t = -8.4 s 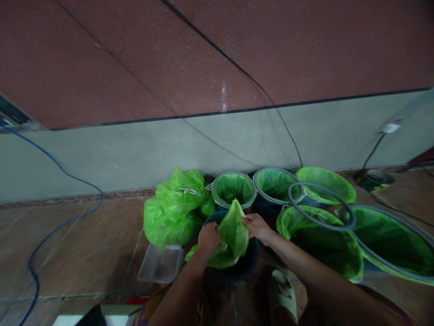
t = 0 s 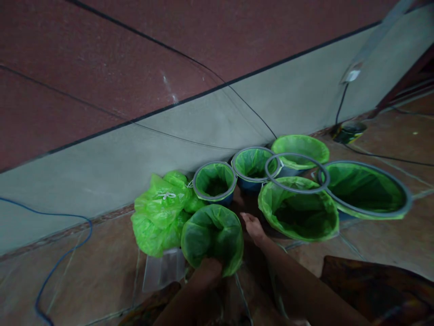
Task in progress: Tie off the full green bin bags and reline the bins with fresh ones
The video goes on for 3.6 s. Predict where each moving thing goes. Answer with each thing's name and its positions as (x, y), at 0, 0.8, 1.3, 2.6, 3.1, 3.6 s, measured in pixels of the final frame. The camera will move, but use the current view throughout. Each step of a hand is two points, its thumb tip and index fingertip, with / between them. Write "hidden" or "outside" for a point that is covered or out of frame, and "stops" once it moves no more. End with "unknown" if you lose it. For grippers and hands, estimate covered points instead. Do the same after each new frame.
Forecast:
left hand: (222, 283)/(224, 271) (239, 238)/(238, 236) unknown
right hand: (243, 212)/(239, 216) (233, 223)/(236, 216) (241, 209)/(237, 209) (235, 224)/(233, 214) (241, 233)/(246, 225) (232, 213)/(229, 209)

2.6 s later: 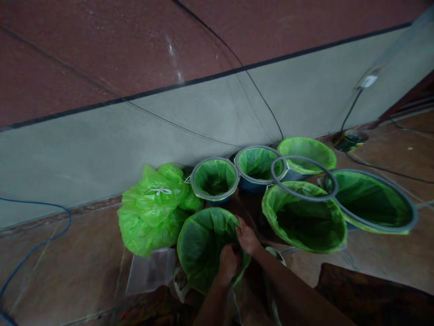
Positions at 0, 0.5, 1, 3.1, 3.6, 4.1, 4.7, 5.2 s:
green bin bag: (212, 247) (212, 246) (214, 247) (213, 246) (216, 247) (217, 247) (218, 245) (222, 245)
blue plastic bin: (213, 250) (214, 249) (215, 248) (213, 248) (216, 248) (217, 249) (218, 247) (222, 246)
left hand: (236, 250)/(240, 249) (227, 224)/(223, 222) (224, 232)/(225, 233) unknown
right hand: (235, 227)/(233, 216) (243, 238)/(247, 229) (232, 216)/(229, 210) (231, 219)/(231, 213) (221, 204)/(219, 206) (228, 215)/(228, 214) (245, 231)/(250, 227) (223, 207)/(222, 207)

